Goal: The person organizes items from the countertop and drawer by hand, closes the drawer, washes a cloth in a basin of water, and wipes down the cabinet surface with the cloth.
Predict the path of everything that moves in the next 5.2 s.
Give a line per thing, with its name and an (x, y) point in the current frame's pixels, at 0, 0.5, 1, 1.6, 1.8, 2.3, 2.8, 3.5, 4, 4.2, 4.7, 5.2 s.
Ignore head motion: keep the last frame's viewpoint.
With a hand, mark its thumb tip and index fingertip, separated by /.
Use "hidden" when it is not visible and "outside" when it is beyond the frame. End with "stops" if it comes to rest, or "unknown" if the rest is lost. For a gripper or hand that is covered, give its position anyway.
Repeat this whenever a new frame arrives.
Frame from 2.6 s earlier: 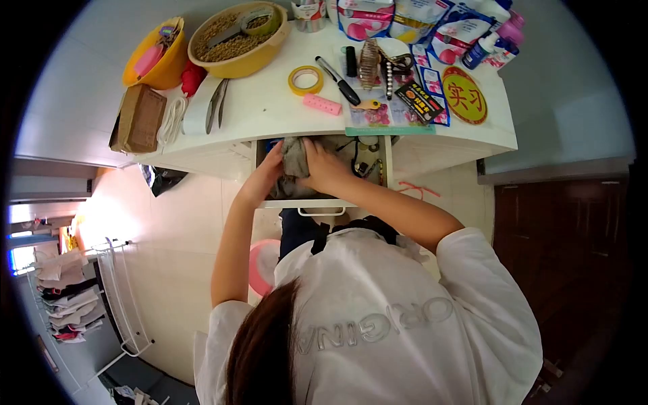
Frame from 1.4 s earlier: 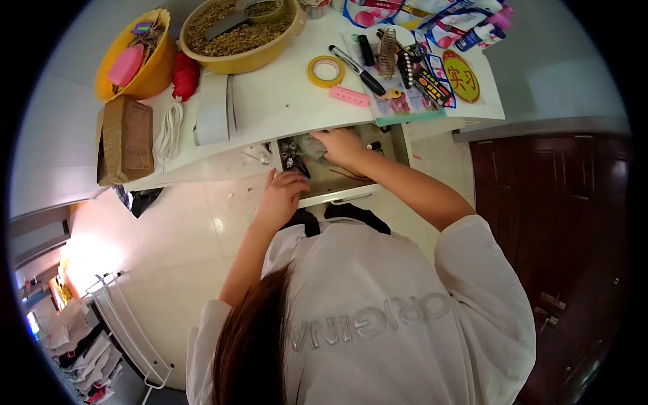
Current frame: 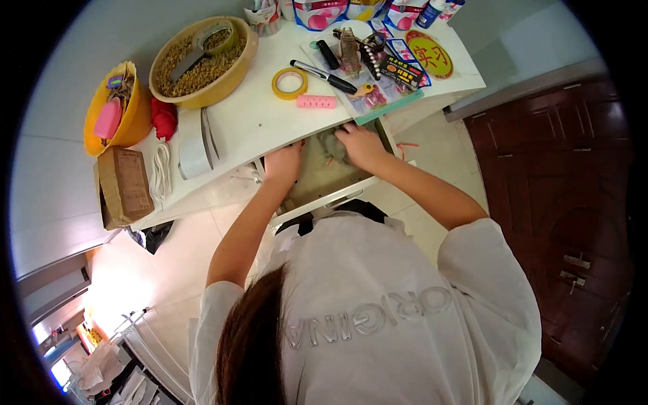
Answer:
gray cloth: (334, 146) (346, 148) (320, 165) (320, 161) (333, 158) (358, 149) (353, 155) (339, 159) (315, 175) (307, 164) (233, 116) (246, 118)
left hand: (294, 151)/(298, 134) (286, 198)/(288, 195) (293, 200)/(291, 198) (322, 183)/(311, 162) (310, 191)/(304, 179) (324, 194)/(322, 190) (324, 155)/(324, 138) (281, 180)/(285, 172) (298, 184)/(288, 158) (287, 179)/(273, 153) (211, 142)/(172, 138) (221, 164)/(184, 153)
right hand: (348, 145)/(341, 138) (353, 160)/(343, 153) (325, 174)/(314, 168) (339, 169)/(320, 154) (348, 162)/(334, 150) (387, 160)/(366, 140) (375, 163)/(358, 145) (346, 164)/(341, 162) (337, 173)/(311, 169) (335, 160)/(303, 152) (242, 123)/(230, 89) (250, 171)/(228, 128)

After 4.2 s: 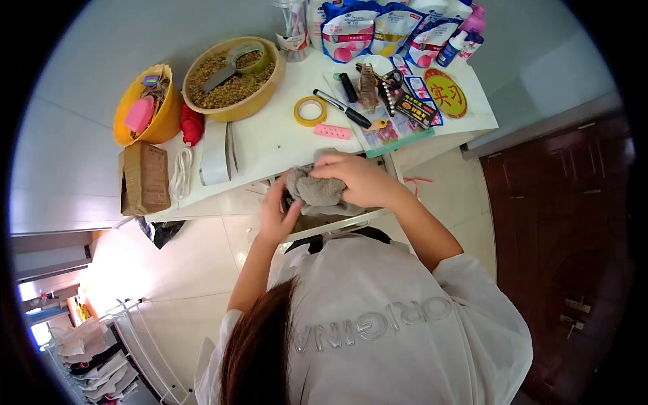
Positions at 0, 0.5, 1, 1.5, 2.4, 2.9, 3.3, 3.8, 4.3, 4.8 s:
gray cloth: (317, 188) (256, 135) (268, 139) stops
folded white sheets: (217, 152) (217, 152) (220, 150) (215, 163) (231, 227) (350, 193) (348, 205) (354, 204) stops
pink plastic strip: (332, 132) (332, 132) (332, 132) (332, 132) (332, 132) (332, 132) (332, 132) (332, 132) (332, 133) (347, 198)
left hand: (297, 200)/(287, 174) (233, 155)/(198, 145) (239, 177)/(207, 160) (229, 200)/(201, 184) (238, 262)/(211, 243) (329, 213)/(330, 184) (325, 212)/(337, 194) (329, 217)/(340, 212) (325, 213)/(336, 210) (324, 217)/(332, 214)
right hand: (341, 188)/(313, 177) (263, 142)/(256, 110) (263, 187)/(249, 147) (259, 190)/(246, 168) (234, 223)/(231, 213) (376, 191)/(374, 176) (366, 198)/(372, 186) (353, 183)/(350, 171) (344, 143)/(344, 130) (361, 135)/(367, 118)

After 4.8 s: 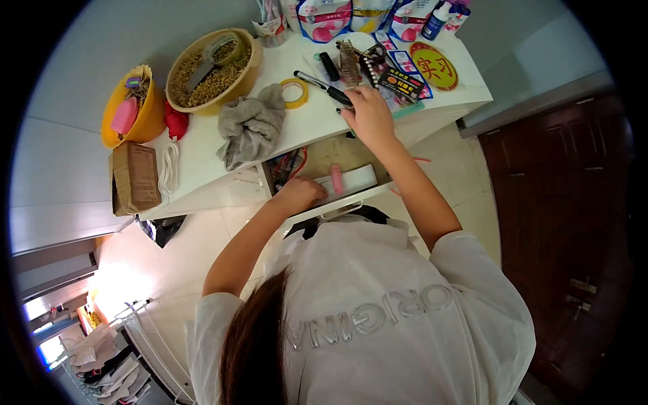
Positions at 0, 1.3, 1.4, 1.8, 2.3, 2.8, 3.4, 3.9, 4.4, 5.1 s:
pink plastic strip: (337, 179) (327, 172) (327, 171) (328, 170) (318, 170) stops
black marker pen: (325, 88) (337, 163) stops
bunch of hair claw clips: (360, 64) (360, 64) (360, 64) (360, 64) (361, 62) (349, 63) (352, 76) (343, 80) (340, 108) (343, 158)
left hand: (314, 200)/(322, 197) (319, 191)/(327, 162) (320, 192)/(323, 163) (322, 186)/(327, 162) (321, 192)/(321, 188) (318, 192)/(317, 190) (321, 191)/(317, 190) (320, 191)/(316, 189) (321, 192)/(318, 188) (309, 202)/(319, 191)
right hand: (344, 113)/(349, 94) (349, 166)/(339, 159) (348, 166)/(340, 159) (337, 145)/(341, 141) (347, 81)/(371, 52) (350, 80)/(354, 55) (352, 96)/(356, 71) (339, 95)/(347, 72) (345, 129)/(342, 106) (357, 176)/(349, 153)

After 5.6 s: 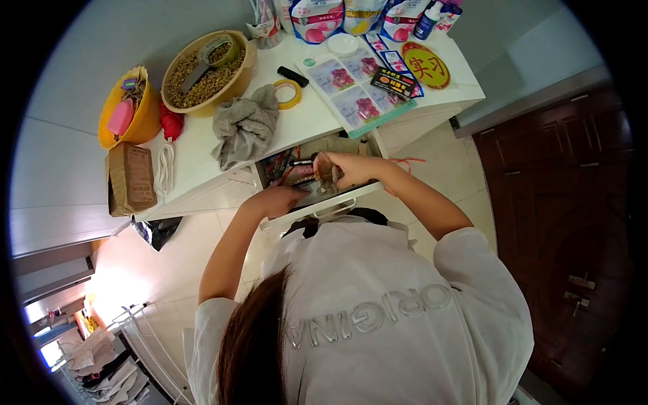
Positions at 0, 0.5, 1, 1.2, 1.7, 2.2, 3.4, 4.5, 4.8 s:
bunch of hair claw clips: (323, 174) (324, 174) (320, 171) (317, 166) (320, 177) (318, 177) (286, 167) stops
red thread spool: (171, 122) (171, 122) (171, 122) (171, 122) (171, 122) (171, 122) (171, 122) (297, 182) (309, 193)
left hand: (294, 203)/(310, 195) (296, 193)/(302, 177) (292, 187)/(298, 174) (285, 181)/(285, 171) (297, 207)/(293, 201) (299, 200)/(287, 192) (201, 153)/(193, 146) (286, 196)/(282, 170) (306, 205)/(309, 184)
right hand: (339, 186)/(319, 173) (339, 187)/(318, 174) (343, 186)/(333, 166) (338, 176)/(332, 168) (345, 175)/(333, 153) (358, 183)/(352, 169) (324, 184)/(316, 176) (340, 176)/(317, 147) (333, 192)/(315, 182)

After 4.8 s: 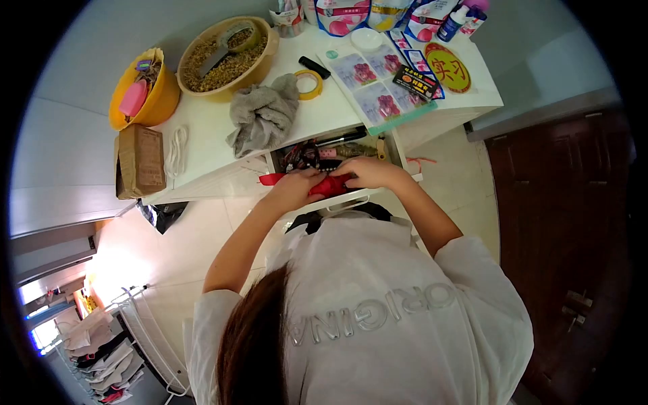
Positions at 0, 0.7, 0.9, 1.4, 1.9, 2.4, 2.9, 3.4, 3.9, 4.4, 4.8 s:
red thread spool: (324, 186) (331, 181) (327, 181) (321, 182) (309, 183) (320, 182) (338, 180) stops
coiled white cable: (176, 152) (176, 152) (176, 152) (176, 152) (176, 145) (209, 162) (354, 156) stops
left hand: (320, 199)/(324, 177) (305, 193)/(303, 191) (307, 192)/(305, 183) (242, 155)/(237, 146) (183, 149)/(161, 146) (216, 174)/(205, 162) (337, 167)/(347, 146) (336, 134)/(339, 116) (339, 89)/(326, 57) (341, 80)/(327, 62) (344, 77)/(331, 65)
right hand: (348, 188)/(331, 176) (354, 175)/(336, 167) (348, 175)/(329, 166) (326, 179)/(310, 170) (313, 186)/(297, 180) (324, 183)/(308, 171) (371, 167)/(362, 146) (366, 136)/(370, 132) (356, 86)/(359, 56) (400, 88)/(417, 66) (401, 87)/(417, 66)

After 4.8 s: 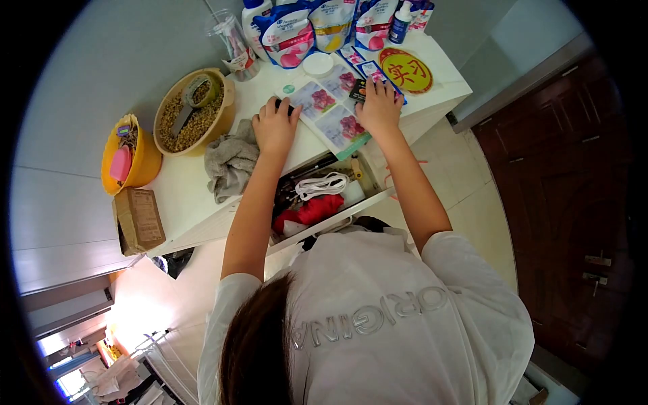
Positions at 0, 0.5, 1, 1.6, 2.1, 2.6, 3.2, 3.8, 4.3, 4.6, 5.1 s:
white drawer: (323, 195) (323, 195) (323, 195) (323, 195) (323, 195) (323, 195) (323, 195) (323, 195) (323, 195) (317, 190) (304, 171)
yellow tape roll: hidden hidden (301, 125) (303, 161) (304, 192) (305, 179) (301, 178) (295, 176) (295, 176) (295, 176) hidden
small black tube: (282, 105) (324, 119) (314, 112) (317, 118) (335, 194) (318, 193) hidden hidden hidden hidden hidden
black printed card packet: (367, 92) (364, 91) (366, 92) (319, 114) (316, 163) (318, 182) (323, 168) hidden hidden hidden hidden
left hand: (301, 110)/(287, 101) (334, 123)/(321, 100) (318, 142)/(287, 105) (314, 120)/(303, 101) (296, 156)/(302, 150) (310, 204)/(306, 183) (298, 198)/(299, 181) (305, 195)/(293, 170) (286, 222)/(277, 194) (269, 166)/(231, 151) (245, 173)/(216, 164)
right hand: (359, 104)/(371, 79) (362, 100)/(366, 79) (359, 112)/(371, 85) (330, 126)/(328, 108) (323, 178)/(310, 149) (333, 198)/(320, 180) (331, 181)/(329, 172) (317, 177)/(328, 146) (337, 217)/(335, 195) (336, 222)/(338, 219) (321, 182)/(322, 178)

